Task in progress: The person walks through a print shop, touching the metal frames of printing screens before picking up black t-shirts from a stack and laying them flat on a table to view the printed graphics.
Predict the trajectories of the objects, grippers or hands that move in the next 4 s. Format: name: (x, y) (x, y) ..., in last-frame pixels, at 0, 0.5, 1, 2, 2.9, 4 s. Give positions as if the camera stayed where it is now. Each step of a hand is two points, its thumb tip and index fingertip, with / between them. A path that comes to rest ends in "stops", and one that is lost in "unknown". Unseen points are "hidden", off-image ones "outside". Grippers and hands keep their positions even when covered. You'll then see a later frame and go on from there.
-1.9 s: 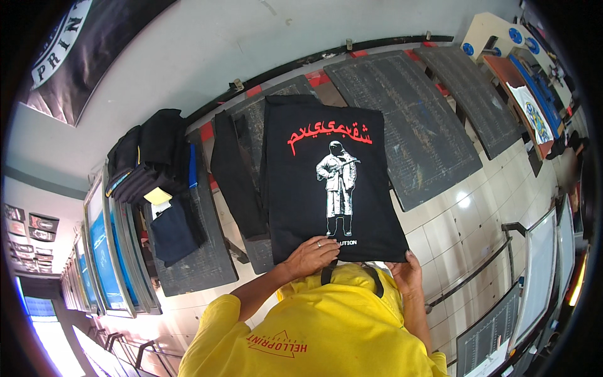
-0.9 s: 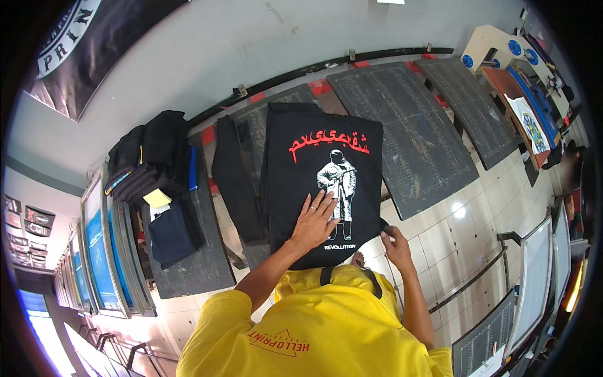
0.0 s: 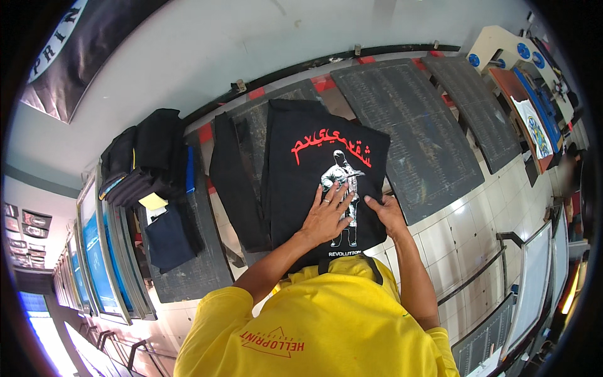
black printed t-shirt: (334, 191) (335, 191) (333, 189) (368, 212) (437, 123) (404, 196)
left hand: (349, 218)/(351, 193) (351, 221)/(351, 196) (292, 240)/(283, 223) (174, 207)/(173, 209) (326, 143)/(326, 134) (315, 221)/(318, 218)
right hand: (369, 196)/(367, 196) (379, 190)/(375, 191) (386, 243)/(387, 245) (511, 182)/(502, 158) (507, 169)/(501, 165) (459, 225)/(457, 229)

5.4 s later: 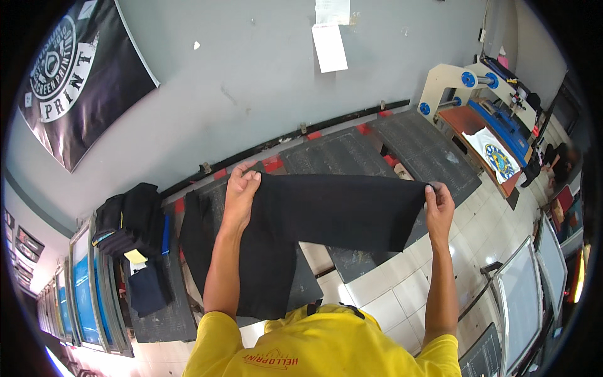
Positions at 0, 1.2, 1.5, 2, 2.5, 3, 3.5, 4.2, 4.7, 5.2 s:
black printed t-shirt: (344, 211) (355, 225) (354, 225) (353, 226) (353, 225) (345, 223) (337, 222) stops
black printed t-shirt: (267, 269) (267, 269) (251, 234) (240, 234) (224, 230) (207, 219) (229, 237) (149, 217) (223, 180) (220, 162)
left hand: (260, 175)/(261, 167) (306, 253)/(308, 249) (297, 257)/(291, 244) (280, 237)/(278, 229) (249, 231)/(254, 232) (275, 235)/(276, 227) (232, 247)/(226, 248) (233, 206)/(244, 213) (222, 119)/(231, 126) (130, 91)/(140, 90)
right hand: (427, 189)/(426, 189) (414, 245)/(411, 245) (410, 246)/(410, 244) (409, 246)/(412, 242) (410, 246)/(414, 241) (398, 240)/(403, 232) (362, 244)/(362, 238) (273, 265)/(275, 256) (245, 222)/(263, 189) (312, 142)/(316, 133)

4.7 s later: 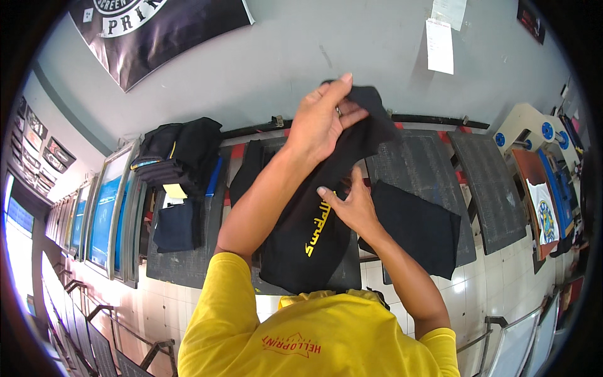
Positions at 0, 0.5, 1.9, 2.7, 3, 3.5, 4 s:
black printed t-shirt: (349, 146) (326, 121) (304, 225) stops
left hand: (344, 77)/(349, 88) (236, 10)/(246, 14) (226, 275)/(220, 279) (319, 243)/(311, 221) (321, 255)/(313, 232) unknown
right hand: (321, 192)/(347, 164) (413, 135)/(417, 127) (360, 286)/(361, 282) (360, 299)/(360, 296) (362, 298)/(362, 297) (359, 306)/(361, 304) (363, 301)/(366, 300)

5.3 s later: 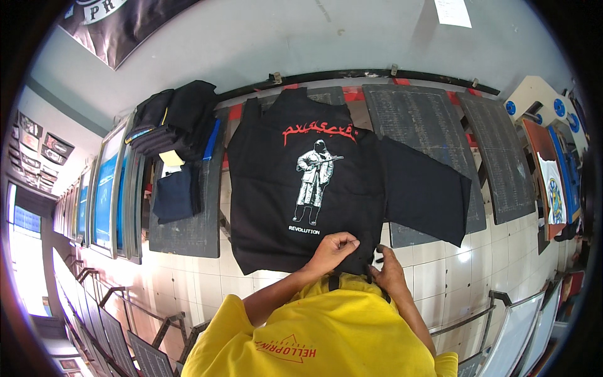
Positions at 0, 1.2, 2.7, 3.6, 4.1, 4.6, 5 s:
black printed t-shirt: (310, 186) (212, 184) (250, 165) (264, 170) (266, 176) (285, 187) (295, 189)
black printed t-shirt: hidden (314, 183) (314, 185) (340, 150) stops
left hand: (357, 243)/(356, 246) (141, 200)/(147, 185) (284, 196)/(276, 183) (256, 191)/(259, 184) (261, 197)/(268, 189) (353, 260)/(359, 253) (314, 224)/(309, 206)
right hand: (368, 267)/(379, 246) (354, 257)/(365, 259) (356, 257)/(366, 261) (344, 226)/(343, 217) (340, 231)/(336, 223) (355, 214)/(348, 223) (368, 225)/(365, 228)

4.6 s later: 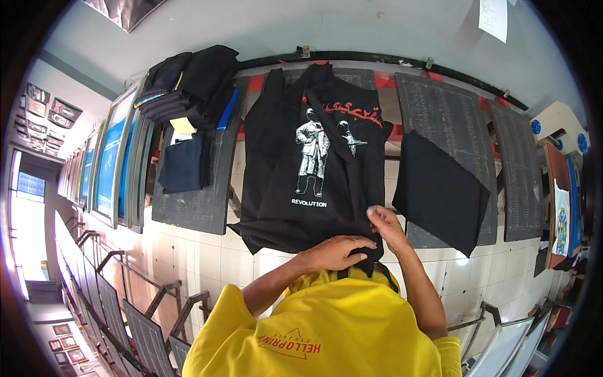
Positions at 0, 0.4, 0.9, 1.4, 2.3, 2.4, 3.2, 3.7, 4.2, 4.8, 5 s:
black printed t-shirt: (303, 168) (313, 171) (318, 173) (320, 169) (322, 167) stops
left hand: (365, 255)/(372, 249) (329, 212)/(326, 192) (334, 183)/(325, 160) (335, 183)/(330, 161) (336, 180)/(331, 157) (336, 180)/(331, 157) (327, 152)/(325, 145) (327, 149)/(325, 156) (327, 148)/(327, 156) (324, 149)/(325, 155) (321, 150)/(322, 154)
right hand: (372, 206)/(364, 215) (383, 220)/(380, 222) (384, 229)/(381, 234) (380, 211)/(377, 215) (364, 159)/(366, 159) (356, 161)/(358, 161) (352, 155)/(348, 150) (340, 152)/(338, 153) (337, 157)/(335, 157) stops

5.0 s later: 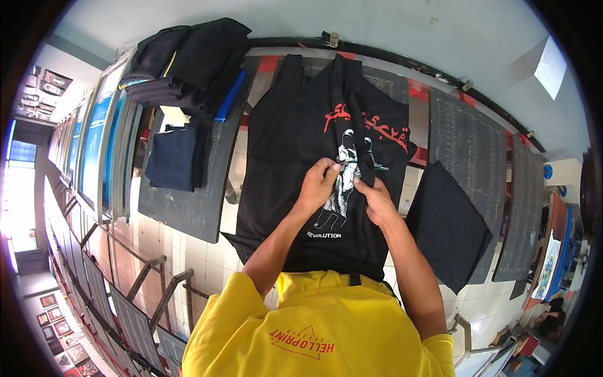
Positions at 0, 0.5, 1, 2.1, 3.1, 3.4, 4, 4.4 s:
black printed t-shirt: (334, 181) (337, 185) (340, 180) (334, 208) (350, 220) (357, 225) (357, 234) (360, 238)
left hand: (336, 165)/(335, 168) (333, 179)/(327, 155) (330, 181)/(330, 163) (325, 209)/(325, 206) (387, 183)/(374, 190) (386, 185)/(395, 183) (389, 220)/(393, 209) (385, 222)/(403, 204)
right hand: (356, 178)/(352, 174) (373, 180)/(371, 172) (409, 172)/(401, 165) (383, 175)/(390, 169) (410, 207)/(404, 192) (414, 208)/(405, 196) (408, 220)/(402, 203) (411, 225)/(403, 203)

